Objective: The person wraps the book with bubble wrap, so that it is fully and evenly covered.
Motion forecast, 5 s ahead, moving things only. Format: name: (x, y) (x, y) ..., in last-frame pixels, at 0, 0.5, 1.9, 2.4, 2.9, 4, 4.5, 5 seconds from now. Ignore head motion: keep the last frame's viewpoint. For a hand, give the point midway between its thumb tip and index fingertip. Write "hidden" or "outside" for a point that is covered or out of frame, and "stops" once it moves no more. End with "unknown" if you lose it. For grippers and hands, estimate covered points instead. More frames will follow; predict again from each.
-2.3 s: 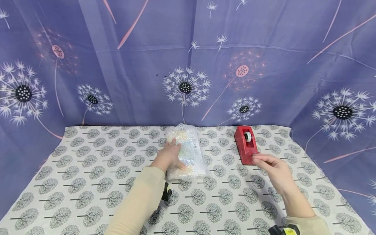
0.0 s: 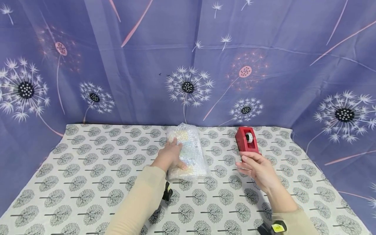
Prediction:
strip of clear tape: (239, 159) (233, 156) (212, 150) (208, 148) (204, 148) (193, 146) (187, 145) (185, 146)
right hand: (243, 156) (237, 154) (215, 147) (211, 146) (207, 148) (196, 146) (189, 145) (187, 146)

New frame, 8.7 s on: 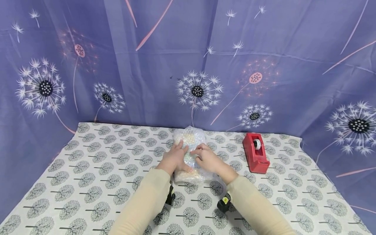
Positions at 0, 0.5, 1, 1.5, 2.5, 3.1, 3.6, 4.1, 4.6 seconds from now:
left hand: (192, 158) (192, 158) (192, 158) (192, 158) (193, 157) (191, 153) (183, 150) (179, 150) (185, 152)
right hand: (195, 155) (194, 152) (192, 150) (191, 151) (194, 152) (203, 150) (207, 149) (207, 150) (202, 153)

